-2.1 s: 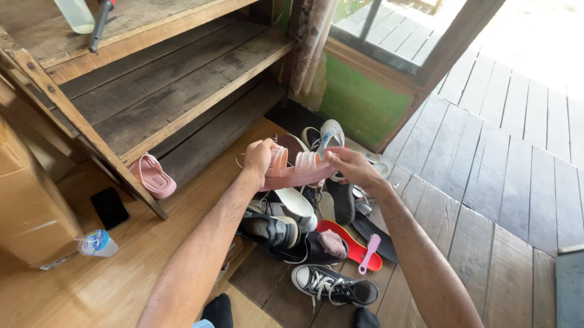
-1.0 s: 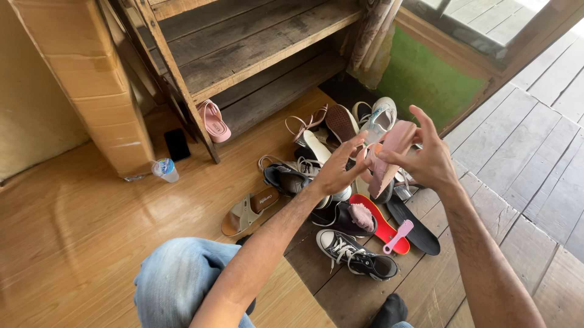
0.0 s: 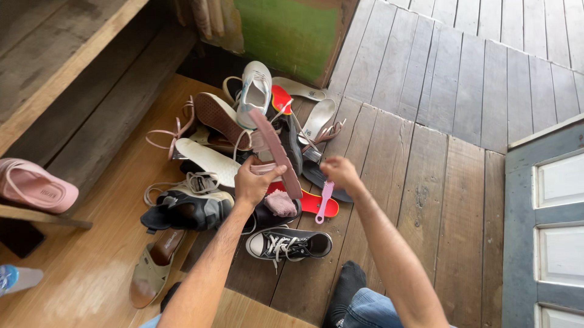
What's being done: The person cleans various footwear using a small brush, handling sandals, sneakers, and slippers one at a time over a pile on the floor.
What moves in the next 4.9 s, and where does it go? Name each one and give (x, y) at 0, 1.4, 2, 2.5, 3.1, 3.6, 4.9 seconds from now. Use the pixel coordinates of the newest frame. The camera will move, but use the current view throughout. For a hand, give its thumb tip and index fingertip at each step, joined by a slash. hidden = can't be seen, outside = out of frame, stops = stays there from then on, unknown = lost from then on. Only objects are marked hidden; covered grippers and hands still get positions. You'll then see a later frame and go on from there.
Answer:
pink two-strap platform sandal: (273, 153) (338, 127) (362, 166) (348, 151) (336, 145) (323, 121) (325, 145)
small pink shoe brush: (325, 200) (378, 141) (436, 126) (417, 128) (390, 134) (371, 145) hidden
left hand: (283, 169)/(270, 163) (342, 135)/(319, 117) (357, 176)/(350, 134) (344, 162)/(336, 125) (329, 151)/(321, 133) (325, 127)/(310, 117) (331, 113)/(312, 139)
right hand: (321, 165)/(326, 162) (383, 142)/(377, 145) (435, 133)/(429, 132) (412, 135)/(408, 136) (388, 140)/(386, 143) (374, 147)/(371, 153) (350, 144)/(355, 137)

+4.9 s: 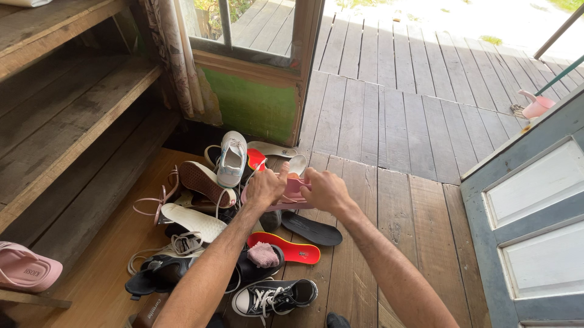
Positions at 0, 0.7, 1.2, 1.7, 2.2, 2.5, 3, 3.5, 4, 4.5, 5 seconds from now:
pink two-strap platform sandal: (287, 192) (287, 196) (282, 193) (278, 181) (263, 179) (262, 182) (265, 190) (269, 189) (270, 193) (278, 185) (270, 165)
small pink shoe brush: hidden (330, 180) (320, 181) (310, 182) (315, 176) (301, 181) (319, 169) (306, 180) (308, 169) (309, 172) (310, 163)
left hand: (287, 165)/(276, 189) (290, 170)/(275, 185) (287, 171)/(277, 186) (281, 163)/(271, 176) (268, 161)/(253, 175) (258, 161)/(256, 179) (257, 167)/(255, 191) (261, 173)/(257, 193) (263, 172)/(257, 194) (269, 159)/(258, 174) (248, 156)/(267, 166)
right hand: (305, 189)/(309, 182) (339, 182)/(344, 179) (300, 194)/(302, 190) (316, 184)/(321, 183) (320, 179)/(324, 176) (306, 182)/(312, 180) (325, 172)/(328, 173) (313, 179)/(314, 179) (301, 176)/(312, 172) (300, 182)/(309, 195) (297, 171)/(301, 184)

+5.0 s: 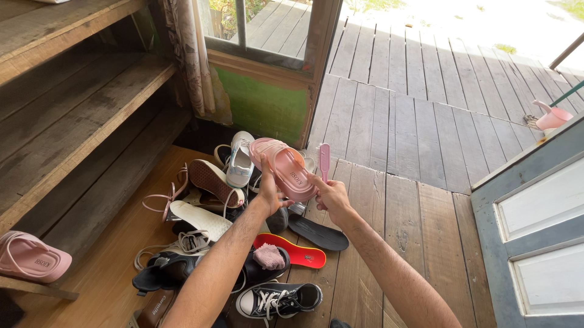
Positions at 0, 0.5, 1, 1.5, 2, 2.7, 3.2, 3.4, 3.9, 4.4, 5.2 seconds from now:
pink two-strap platform sandal: (284, 169) (254, 152) (271, 158) (242, 153) (243, 150) (267, 165) (243, 164) (256, 171) (253, 186) (264, 176) (242, 170)
small pink shoe brush: (324, 168) (301, 172) (304, 167) (301, 176) (303, 189) (279, 170) (296, 176) (282, 184) (274, 176) (289, 186) (271, 196)
left hand: (263, 158)/(280, 169) (258, 151)/(252, 143) (279, 160)/(267, 149) (257, 157)/(232, 146) (261, 157)/(233, 144) (272, 167)/(264, 153) (247, 157)/(229, 163) (258, 160)/(239, 167) (247, 165)/(238, 182) (263, 165)/(252, 170) (229, 162)/(234, 160)
right hand: (311, 176)/(314, 189) (310, 180)/(310, 178) (299, 169)/(303, 170) (312, 182)/(313, 180) (313, 193)/(312, 190) (287, 179)/(289, 178) (308, 182)/(310, 180) (286, 186)/(287, 185) (289, 189)/(286, 179) (297, 187)/(298, 188) (278, 201)/(281, 203)

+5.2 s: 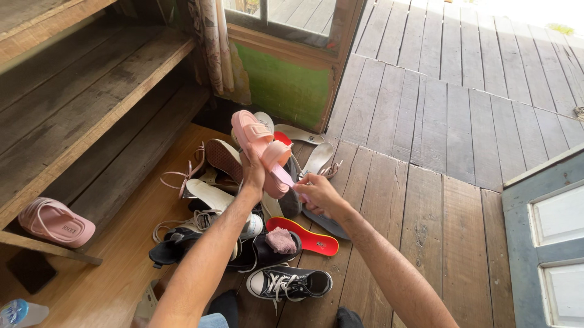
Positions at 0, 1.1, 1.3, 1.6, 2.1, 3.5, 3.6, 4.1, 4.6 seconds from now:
pink two-strap platform sandal: (261, 152) (256, 139) (249, 136) (244, 139) (248, 137) (268, 158) (273, 166) (278, 173) (265, 158)
small pink shoe brush: (289, 181) (294, 171) (285, 176) (305, 164) (305, 182) (301, 171) (305, 168) (305, 173) (309, 182)
left hand: (248, 143)/(254, 142) (244, 142)/(241, 132) (235, 139)/(240, 132) (226, 140)/(234, 132) (234, 139)/(243, 132) (261, 149)/(256, 153) (268, 156)/(262, 160) (269, 158)/(262, 164) (257, 154)/(254, 151)
right hand: (296, 186)/(299, 188) (297, 173)/(299, 173) (290, 181)/(293, 183) (315, 171)/(318, 172) (313, 186)/(316, 187) (308, 173)/(312, 171) (313, 169)/(317, 168) (315, 180)/(315, 174) (318, 185)/(322, 187)

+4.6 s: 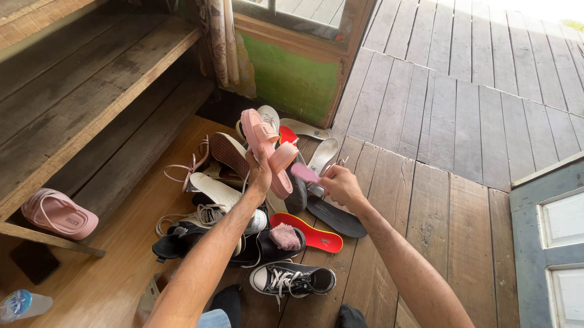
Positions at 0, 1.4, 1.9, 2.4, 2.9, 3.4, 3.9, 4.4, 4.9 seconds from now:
pink two-strap platform sandal: (267, 152) (268, 153) (280, 165) (271, 154) (280, 155) (273, 153) (283, 153) (260, 141) (248, 138)
small pink shoe brush: (312, 178) (304, 174) (313, 159) (312, 175) (302, 176) (298, 173) (310, 173) (308, 170) (311, 178)
left hand: (260, 148)/(256, 145) (274, 152)/(258, 144) (283, 154)/(268, 156) (263, 151)/(260, 147) (270, 152)/(277, 148) (261, 152)/(273, 142) (275, 154)/(277, 150) (255, 145)/(253, 139) (242, 143)/(237, 137)
right hand: (321, 181)/(326, 183) (309, 172)/(315, 176) (323, 167)/(326, 165) (321, 177)/(325, 181) (300, 177)/(301, 186) (301, 176)/(302, 183) (308, 171)/(313, 186) (315, 176)/(313, 185) (318, 182)/(320, 193)

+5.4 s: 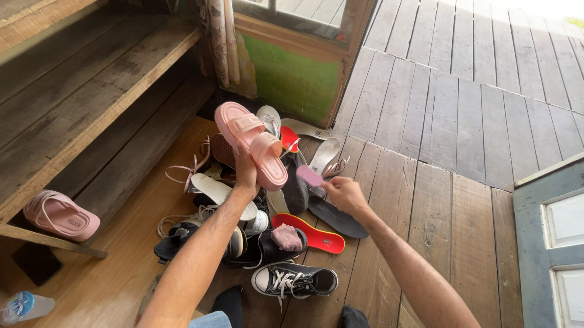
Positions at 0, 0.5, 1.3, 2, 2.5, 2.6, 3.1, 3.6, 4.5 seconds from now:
pink two-strap platform sandal: (252, 144) (281, 165) (290, 186) (273, 186) (281, 205) (277, 209) (270, 212) (274, 209) (272, 201)
small pink shoe brush: (318, 180) (313, 170) (308, 179) (337, 175) (322, 196) (325, 192) (328, 193) (322, 196) (321, 190)
left hand: (236, 143)/(246, 135) (277, 159)/(290, 160) (294, 182)/(301, 186) (278, 193)/(278, 177) (285, 215)/(289, 196) (283, 219)/(287, 201) (274, 223)/(272, 209) (277, 225)/(278, 206) (275, 216)/(274, 193)
right hand: (324, 183)/(325, 191) (321, 172)/(323, 180) (309, 180)/(308, 187) (345, 178)/(347, 184) (329, 195)/(330, 193) (337, 184)/(333, 187) (334, 192)/(339, 193) (330, 193)/(332, 192) (331, 187)/(334, 187)

